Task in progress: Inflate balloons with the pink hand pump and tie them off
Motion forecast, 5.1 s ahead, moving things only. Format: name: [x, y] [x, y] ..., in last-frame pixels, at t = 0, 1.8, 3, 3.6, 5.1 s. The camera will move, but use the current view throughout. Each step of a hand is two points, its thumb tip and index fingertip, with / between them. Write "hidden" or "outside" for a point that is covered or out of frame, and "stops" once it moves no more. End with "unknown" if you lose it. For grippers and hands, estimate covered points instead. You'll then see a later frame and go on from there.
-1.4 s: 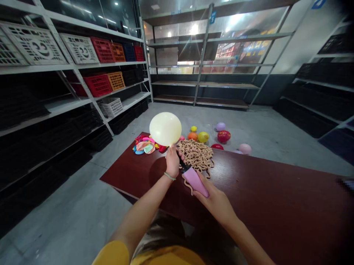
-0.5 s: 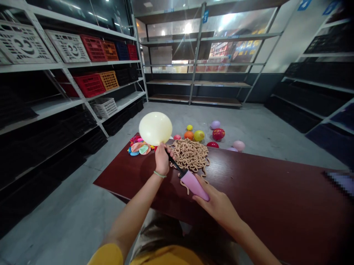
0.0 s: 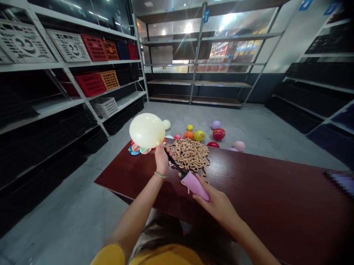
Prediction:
cream balloon: [147, 131] [160, 134] [150, 122] [159, 129] [155, 129]
pink hand pump: [194, 185] [189, 179] [205, 193] [192, 178] [192, 154]
left hand: [163, 141]/[166, 148] [170, 146]/[172, 152] [165, 136]/[168, 142] [173, 144]/[176, 150] [166, 149]/[168, 156]
right hand: [197, 194]/[196, 173] [190, 188]/[191, 172] [208, 204]/[207, 184] [194, 187]/[195, 172] [200, 161]/[196, 152]

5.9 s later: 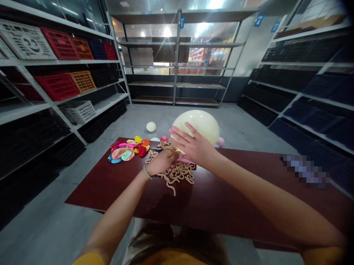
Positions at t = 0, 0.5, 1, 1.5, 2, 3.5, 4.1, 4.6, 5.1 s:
cream balloon: [197, 129] [193, 133] [203, 145] [212, 148] [211, 156] [139, 136] [174, 131] [198, 172] [197, 171]
short beige string: hidden hidden hidden hidden hidden [167, 165] [190, 145] [175, 148] [176, 154]
left hand: [182, 156]/[176, 162] [180, 155]/[174, 163] [176, 154]/[171, 163] [178, 151]/[174, 153] [173, 151]/[177, 143] [142, 154]/[142, 155] [163, 152]/[163, 154] [175, 157]/[177, 159] [175, 158]/[176, 157]
right hand: [181, 149]/[164, 142] [184, 152]/[175, 149] [179, 154]/[177, 154] [185, 150]/[182, 150] [183, 150]/[183, 154] [169, 165]/[167, 166] [193, 140]/[192, 140] [176, 138]/[174, 140] [181, 149]/[179, 152]

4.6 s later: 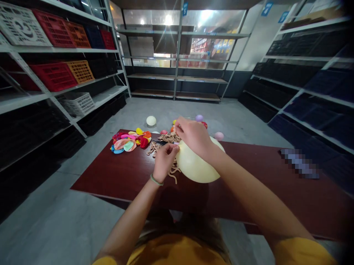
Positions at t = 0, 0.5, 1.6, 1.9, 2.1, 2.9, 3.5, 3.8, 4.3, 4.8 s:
cream balloon: [199, 160] [199, 159] [198, 164] [199, 158] [200, 149] [180, 134] [179, 139] [177, 142] [177, 141] [181, 145]
short beige string: [178, 138] [179, 144] [176, 144] [176, 143] [176, 142] [175, 138] [181, 145] [178, 150] [176, 153] [177, 155]
left hand: [178, 147]/[179, 149] [177, 147]/[178, 147] [176, 143]/[175, 145] [174, 142]/[174, 143] [174, 138]/[174, 141] [173, 136]/[172, 139] [172, 148]/[179, 143] [175, 152]/[177, 151] [177, 153]/[173, 161] [179, 155]/[178, 167]
right hand: [179, 128]/[177, 130] [184, 138]/[182, 142] [186, 144]/[180, 148] [175, 154]/[178, 147] [175, 156]/[179, 146] [183, 148]/[178, 148] [191, 144]/[188, 147] [188, 145]/[183, 146] [179, 146]/[183, 151] [174, 143]/[185, 154]

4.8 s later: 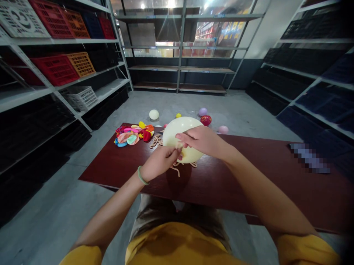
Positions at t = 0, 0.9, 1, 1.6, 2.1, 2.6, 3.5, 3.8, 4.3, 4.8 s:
cream balloon: [184, 138] [190, 156] [188, 156] [191, 159] [185, 155] [189, 149] [189, 156] [191, 156] [190, 146] [183, 110]
short beige string: [180, 149] [172, 150] [171, 149] [175, 149] [174, 148] [171, 148] [176, 149] [179, 149] [183, 148] [182, 144]
left hand: [182, 149]/[181, 161] [176, 144]/[177, 153] [174, 143]/[177, 151] [177, 148]/[174, 148] [178, 149]/[174, 150] [171, 144]/[169, 145] [176, 148]/[174, 147] [176, 146]/[174, 146] [179, 147]/[176, 148] [188, 145]/[186, 145]
right hand: [177, 136]/[188, 147] [182, 142]/[180, 146] [185, 141]/[182, 144] [185, 147]/[183, 151] [181, 147]/[182, 150] [177, 145]/[177, 150] [185, 144]/[183, 149] [193, 144]/[191, 150] [201, 145]/[199, 151] [218, 137]/[233, 116]

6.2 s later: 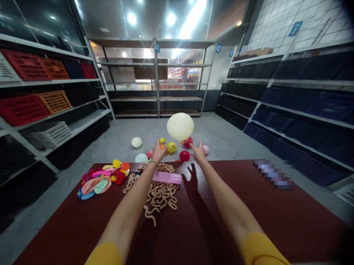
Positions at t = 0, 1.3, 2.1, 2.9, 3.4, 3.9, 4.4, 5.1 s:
cream balloon: [180, 127] [164, 156] stops
pink hand pump: [164, 177] [164, 177] [164, 177] [164, 177] [164, 177] [164, 177] [164, 177] [157, 179]
red balloon: [120, 177] [118, 177] [133, 176] [161, 190] [166, 190] [166, 197] [162, 196] [126, 179]
left hand: [169, 149]/[162, 140] [106, 182]/[109, 179] [116, 183]/[121, 180] [152, 190]/[152, 189] [157, 199]/[154, 198] [170, 205]/[170, 207] [162, 204]/[162, 210] [130, 177]/[130, 176]
right hand: [189, 143]/[195, 137] [119, 172]/[117, 171] [135, 169]/[135, 170] [165, 191]/[163, 183] [168, 183]/[166, 183] [164, 189]/[165, 188] [167, 188]/[166, 188] [163, 183]/[158, 172]

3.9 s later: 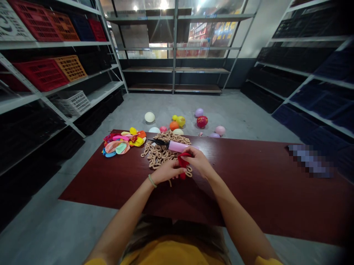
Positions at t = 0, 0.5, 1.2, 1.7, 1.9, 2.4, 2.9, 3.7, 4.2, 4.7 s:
pink hand pump: [178, 147] [178, 147] [173, 147] [178, 164] [177, 167] [174, 166] [164, 166] [184, 176] [179, 181] [171, 175]
red balloon: [183, 163] [179, 162] [143, 143] [141, 145] [141, 145] [142, 144] [140, 146] [143, 130] [126, 123] [142, 132]
left hand: [187, 170]/[186, 172] [179, 168]/[178, 173] [147, 142]/[147, 141] [146, 143]/[145, 142] [147, 143]/[146, 142] [148, 142]/[148, 141] [144, 141]/[149, 145] [154, 138]/[157, 144] [137, 129]/[139, 134] [153, 140]/[154, 146]
right hand: [181, 156]/[183, 155] [184, 156]/[183, 156] [179, 152]/[174, 141] [184, 170]/[179, 156] [183, 174]/[178, 160] [179, 173]/[175, 159] [172, 173]/[167, 158] [187, 184]/[187, 168] [185, 191]/[183, 173] [176, 183]/[176, 167]

